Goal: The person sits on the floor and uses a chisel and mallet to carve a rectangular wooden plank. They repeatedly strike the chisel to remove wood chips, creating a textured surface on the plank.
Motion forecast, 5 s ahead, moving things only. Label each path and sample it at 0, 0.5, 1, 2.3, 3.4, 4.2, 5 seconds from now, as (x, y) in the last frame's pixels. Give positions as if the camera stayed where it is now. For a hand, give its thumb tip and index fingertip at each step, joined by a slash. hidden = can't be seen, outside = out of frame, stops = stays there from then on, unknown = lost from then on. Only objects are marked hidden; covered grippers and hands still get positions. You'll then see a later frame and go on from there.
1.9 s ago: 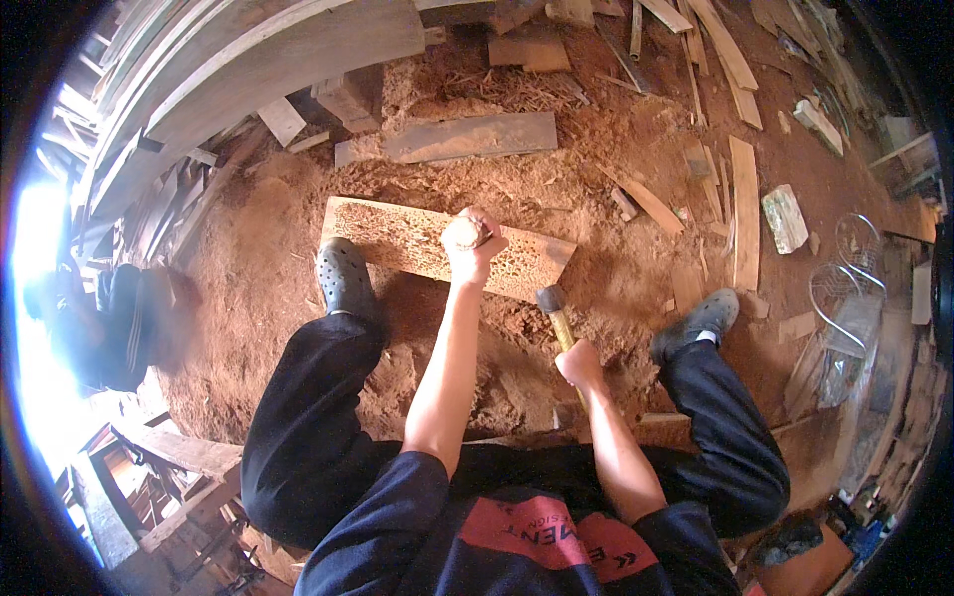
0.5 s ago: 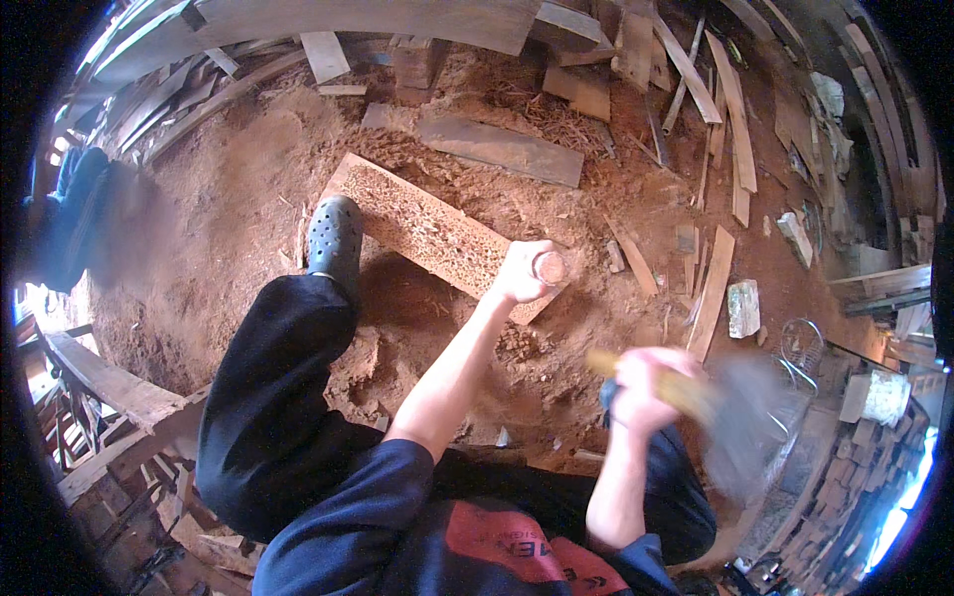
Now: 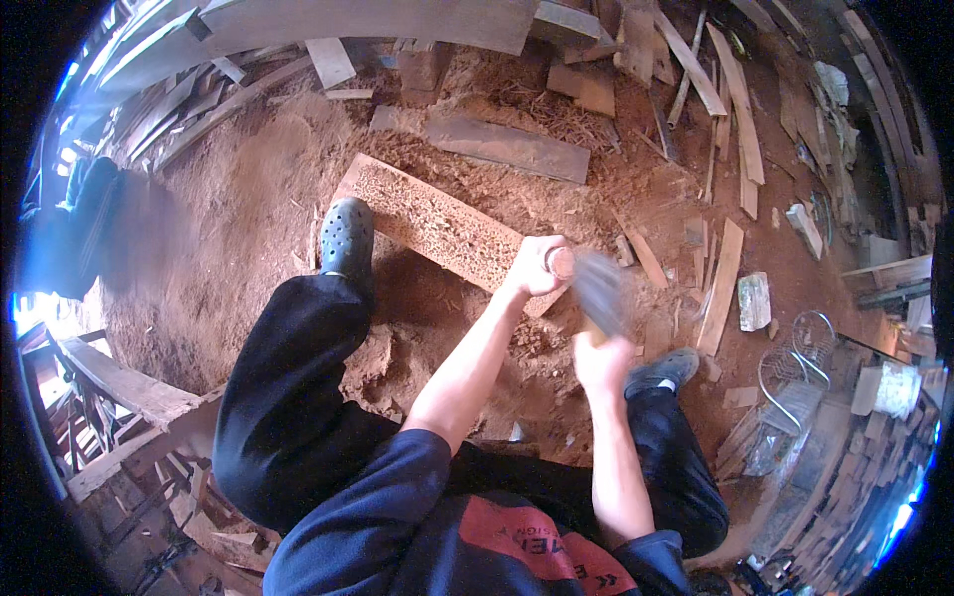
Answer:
wooden-handled chisel: (558, 262) (545, 261) (534, 235) (430, 222) (491, 229) (493, 230) (511, 234)
metal-headed mallet with yellow handle: (601, 316) (575, 301) (561, 333) (540, 348) stops
left hand: (566, 275)/(562, 259) (559, 271)/(557, 256) (539, 256)/(541, 240) (463, 222)/(448, 210) (518, 245)/(511, 231) (518, 244)/(514, 230) (528, 247)/(528, 234)
right hand: (593, 338)/(600, 337) (583, 330)/(589, 327) (548, 364)/(553, 370) (531, 373)/(532, 382) (529, 378)/(531, 384) stops

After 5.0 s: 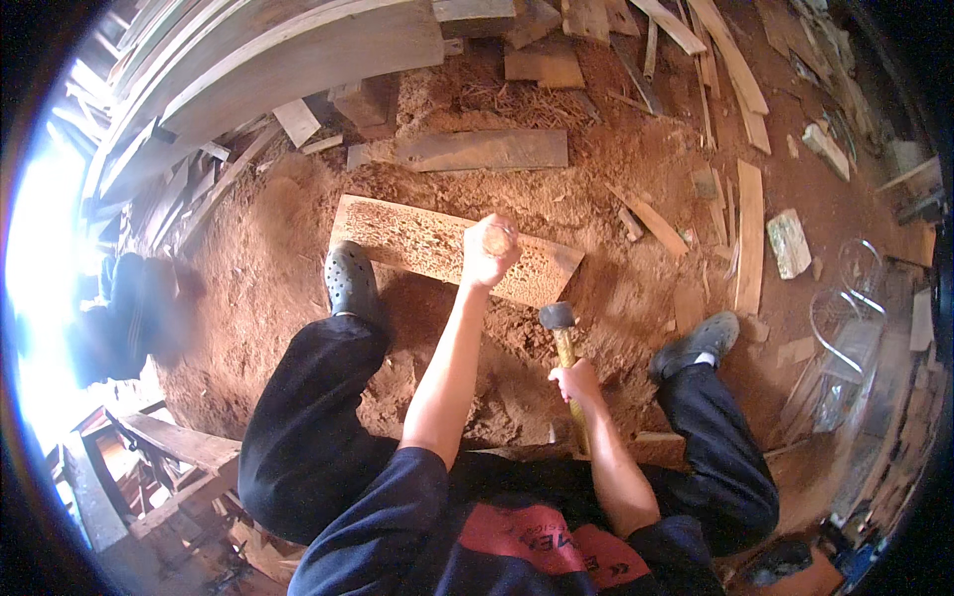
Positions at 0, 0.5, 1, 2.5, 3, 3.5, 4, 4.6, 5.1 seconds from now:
wooden-handled chisel: (495, 240) (521, 240) (506, 234) (460, 204) (534, 262) (457, 241) (450, 239) (451, 238) (465, 241)
metal-headed mallet with yellow handle: (565, 347) (719, 348) (611, 278) (579, 329) (568, 330) stops
left hand: (516, 248)/(512, 235) (535, 248)/(530, 233) (515, 236)/(510, 228) (490, 220)/(479, 202) (545, 271)/(538, 251) (486, 245)/(476, 234) (473, 238)/(462, 231) (474, 242)/(470, 230) (485, 244)/(479, 236)
right hand: (552, 374)/(560, 382) (653, 347)/(675, 347) (592, 317)/(600, 315) (579, 358)/(585, 358) (566, 357)/(578, 356) stops

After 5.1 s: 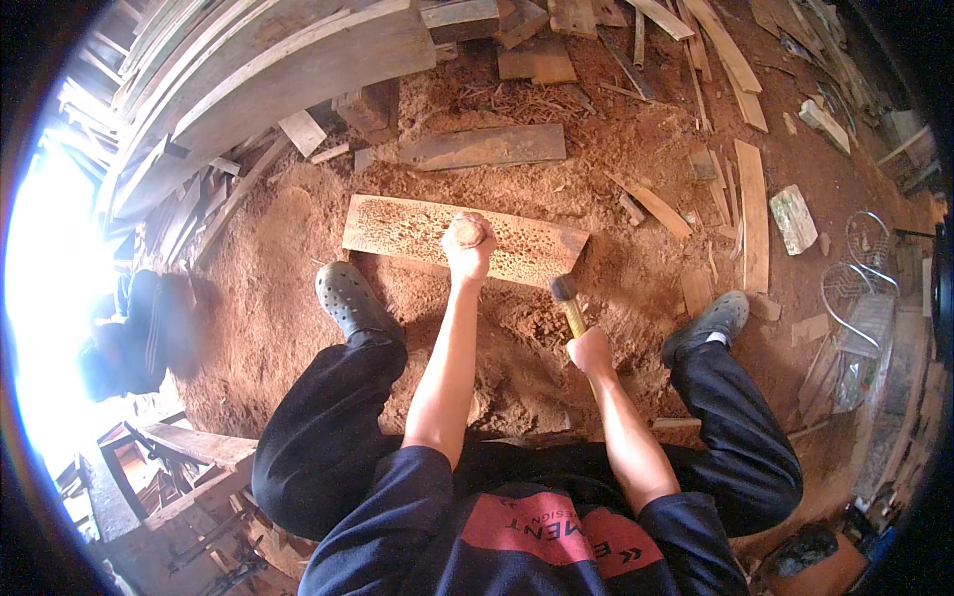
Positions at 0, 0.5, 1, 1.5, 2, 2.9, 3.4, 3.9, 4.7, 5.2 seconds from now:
wooden-handled chisel: (470, 232) (495, 209) (515, 236) (517, 253) (520, 261) (493, 216) (476, 221) (479, 215) (523, 224) (529, 230)
metal-headed mallet with yellow handle: (574, 317) (582, 310) (580, 312) (589, 326) (607, 324) (576, 323) (577, 326) (580, 327) (689, 320) (612, 273)
left hand: (489, 235)/(483, 227) (511, 222)/(503, 223) (526, 255)/(527, 234) (561, 265)/(557, 218) (563, 269)/(554, 256) (528, 224)/(509, 219) (510, 225)/(495, 222) (511, 227)/(496, 220) (536, 236)/(526, 224) (541, 237)/(533, 219)
right hand: (574, 343)/(584, 344) (591, 340)/(597, 340) (589, 343)/(595, 341) (606, 359)/(612, 354) (620, 350)/(624, 349) (589, 353)/(594, 354) (590, 354)/(595, 354) (587, 354)/(594, 355) (608, 293)/(620, 284) (591, 297)/(594, 293)

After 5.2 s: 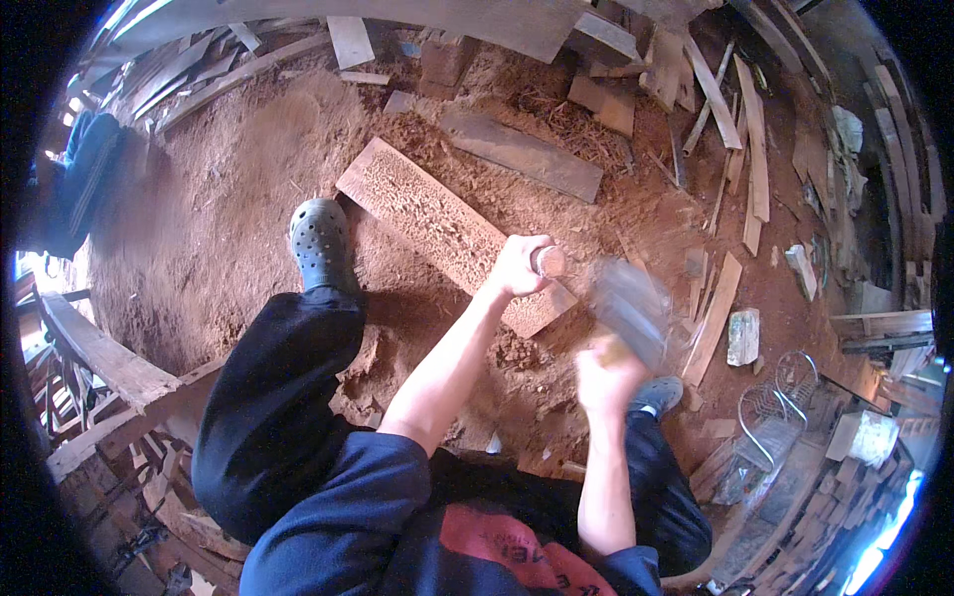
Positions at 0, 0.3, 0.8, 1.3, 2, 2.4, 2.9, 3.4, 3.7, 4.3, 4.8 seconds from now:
wooden-handled chisel: (544, 261) (536, 260) (532, 262) (529, 265) (541, 253) (454, 238) (458, 244) (458, 244) (458, 244) (456, 240) (501, 220)
metal-headed mallet with yellow handle: (617, 340) (712, 390) (569, 338) (532, 350) (533, 352) (527, 348) stops
left hand: (553, 273)/(550, 252) (544, 273)/(541, 258) (540, 279)/(537, 261) (536, 272)/(533, 263) (563, 270)/(566, 254) (474, 263)/(489, 244) (432, 189)/(443, 163) (229, 293)/(239, 281) (262, 323)/(260, 302) (488, 274)/(500, 234) (518, 233)/(509, 201)
right hand: (589, 353)/(594, 350) (638, 369)/(656, 375) (556, 374)/(564, 375) (525, 379)/(527, 385) (527, 379)/(526, 389) (524, 376)/(525, 379) stops

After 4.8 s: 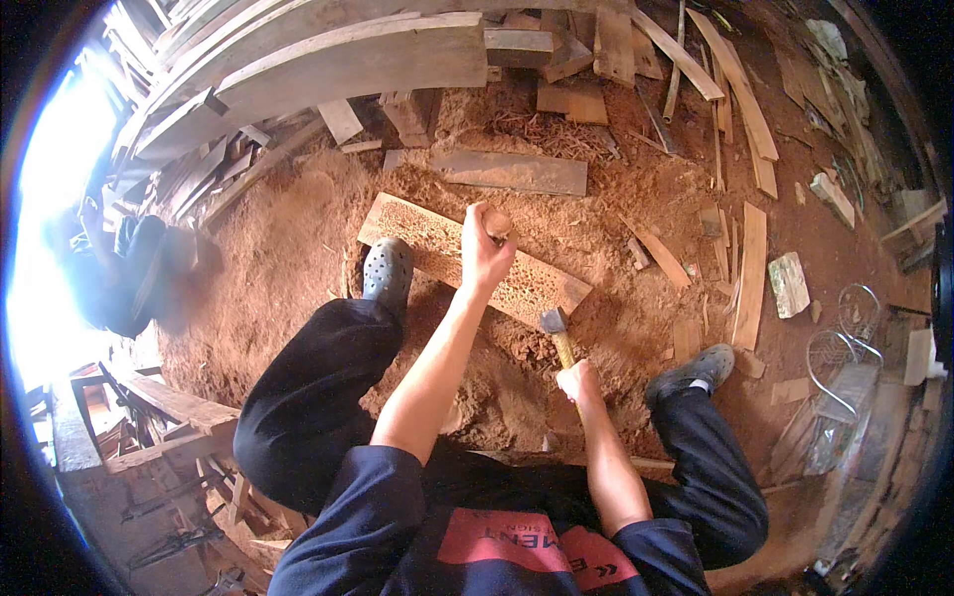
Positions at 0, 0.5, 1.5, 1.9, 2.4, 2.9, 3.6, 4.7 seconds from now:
wooden-handled chisel: (495, 228) (541, 264) (559, 272) (566, 281) (533, 253) (501, 225) (532, 246) (550, 280)
metal-headed mallet with yellow handle: (563, 349) (574, 347) (585, 310) (606, 325) (577, 330) (564, 339) (559, 335) (567, 345)
left hand: (508, 234)/(492, 208) (563, 270)/(552, 259) (578, 280)/(573, 257) (574, 291)/(572, 270) (549, 259)/(542, 250) (530, 235)/(517, 226) (560, 246)/(548, 237) (573, 297)/(556, 277)
right hand: (563, 376)/(566, 385) (571, 377)/(579, 375) (593, 340)/(604, 337) (590, 347)/(599, 342) (571, 366)/(577, 364) (556, 366)/(565, 372) (555, 361)/(564, 366) (550, 361)/(560, 372)

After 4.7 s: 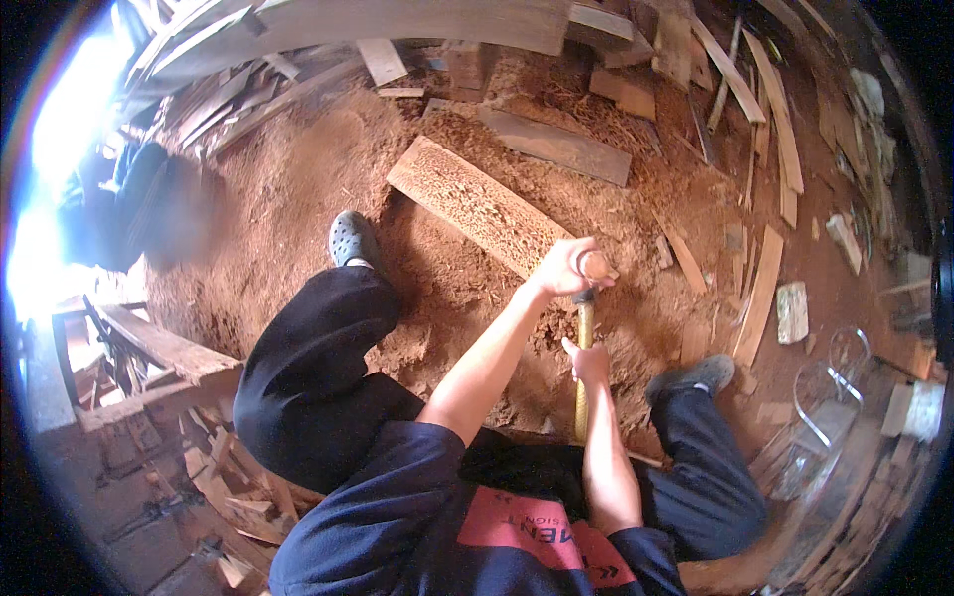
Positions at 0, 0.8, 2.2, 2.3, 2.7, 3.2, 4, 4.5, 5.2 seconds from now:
wooden-handled chisel: (587, 264) (589, 270) (562, 226) (558, 226) (554, 226) (580, 271) (594, 237) (561, 251) (559, 254)
metal-headed mallet with yellow handle: (586, 331) (617, 319) (584, 335) (581, 333) (580, 335) (579, 336) (578, 336) (584, 331) (629, 297)
left hand: (612, 285)/(595, 262) (601, 286)/(601, 265) (576, 251)/(570, 239) (574, 250)/(565, 239) (571, 241)/(565, 236) (587, 278)/(587, 264) (618, 259)/(608, 244) (573, 266)/(568, 251) (568, 249)/(560, 230)
right hand: (567, 344)/(575, 357) (615, 350)/(621, 349) (580, 365)/(581, 368) (577, 365)/(578, 369) (574, 363)/(576, 371) (572, 362)/(577, 367) (570, 363)/(572, 373) (577, 361)/(582, 363) (614, 323)/(617, 322)

